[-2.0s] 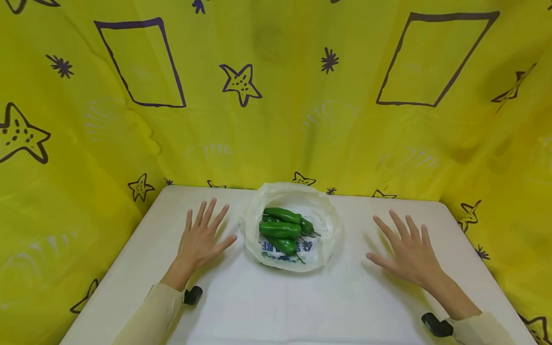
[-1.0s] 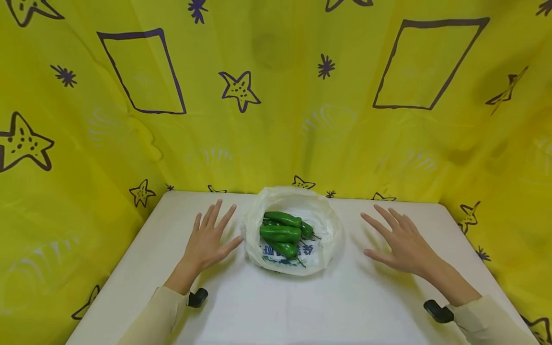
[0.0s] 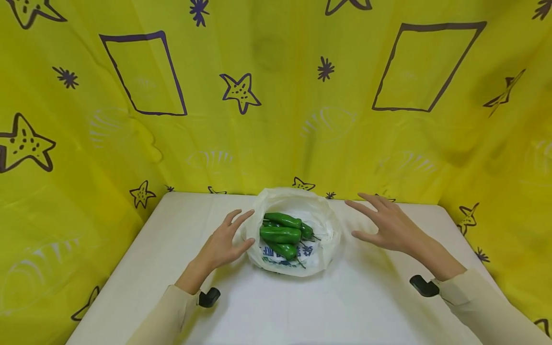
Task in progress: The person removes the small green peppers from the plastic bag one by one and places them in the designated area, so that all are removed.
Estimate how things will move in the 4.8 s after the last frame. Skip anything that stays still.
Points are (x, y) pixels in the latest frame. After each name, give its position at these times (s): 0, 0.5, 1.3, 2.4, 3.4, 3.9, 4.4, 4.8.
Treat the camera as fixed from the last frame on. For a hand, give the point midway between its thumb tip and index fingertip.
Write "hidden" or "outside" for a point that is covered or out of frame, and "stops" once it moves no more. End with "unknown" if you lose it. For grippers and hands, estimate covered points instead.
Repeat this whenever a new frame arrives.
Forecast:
slender green pepper: (283, 219) (283, 219) (283, 219) (282, 219) (285, 218) (288, 215) (294, 210) (310, 202)
right hand: (355, 219) (332, 214) (292, 214) (285, 221) (288, 221) (292, 218) (298, 216) (315, 207)

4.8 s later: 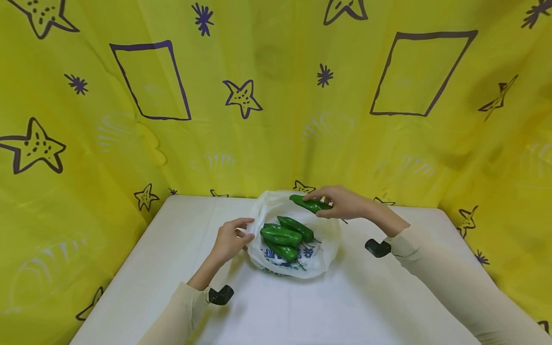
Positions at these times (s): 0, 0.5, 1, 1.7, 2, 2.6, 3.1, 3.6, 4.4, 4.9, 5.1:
slender green pepper: (310, 204) (335, 199) (348, 206) (359, 220) (360, 223) (360, 227) stops
right hand: (315, 208) (341, 204) (353, 209) (362, 220) (364, 223) (363, 227) (362, 226) (362, 226) (364, 225) (369, 226) (370, 225)

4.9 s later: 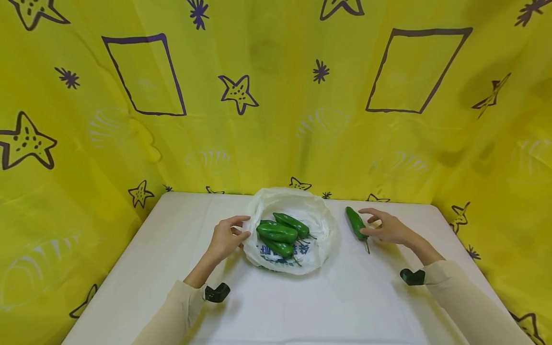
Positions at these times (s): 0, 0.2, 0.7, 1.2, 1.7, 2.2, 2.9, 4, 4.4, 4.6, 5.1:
right hand: (364, 222) (366, 222) (367, 217) (365, 211) (359, 202) (346, 201) (323, 200) (290, 210) (283, 214) (281, 217) (281, 227)

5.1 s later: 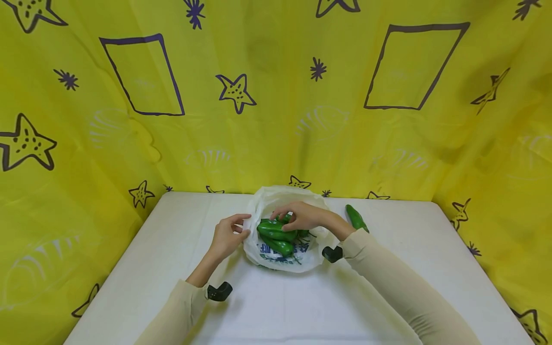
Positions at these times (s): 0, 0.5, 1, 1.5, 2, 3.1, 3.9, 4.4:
large green pepper: (278, 231) (277, 231) (277, 232) (278, 231) (279, 231) (286, 221) (291, 199) (301, 196)
right hand: (280, 226) (280, 230) (280, 231) (280, 232) (281, 231) (292, 222) (299, 201) (310, 198)

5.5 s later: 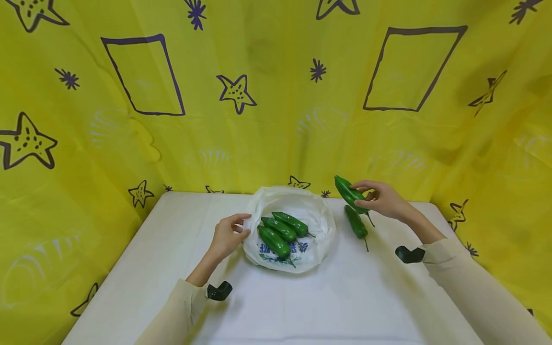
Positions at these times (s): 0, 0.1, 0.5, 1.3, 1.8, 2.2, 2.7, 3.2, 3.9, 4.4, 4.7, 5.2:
large green pepper: (350, 195) (354, 196) (362, 199) (368, 211) (371, 219) (371, 221) stops
right hand: (358, 197) (361, 198) (371, 201) (378, 212) (379, 219) (377, 222) (377, 222) (377, 222) (377, 222) (379, 224) (381, 224) (379, 216)

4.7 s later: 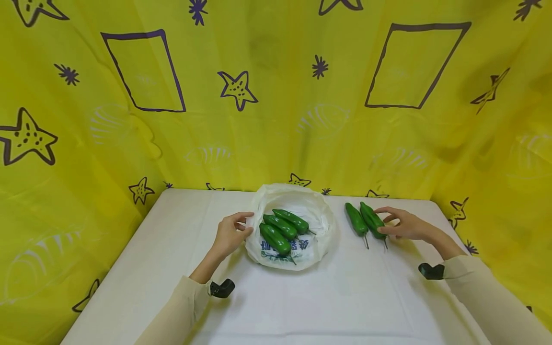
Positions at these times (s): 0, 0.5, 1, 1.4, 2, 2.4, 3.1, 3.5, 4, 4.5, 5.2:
right hand: (381, 222) (380, 214) (372, 204) (363, 200) (347, 197) (326, 196) (300, 203) (294, 208) (291, 216) (292, 221) (292, 221)

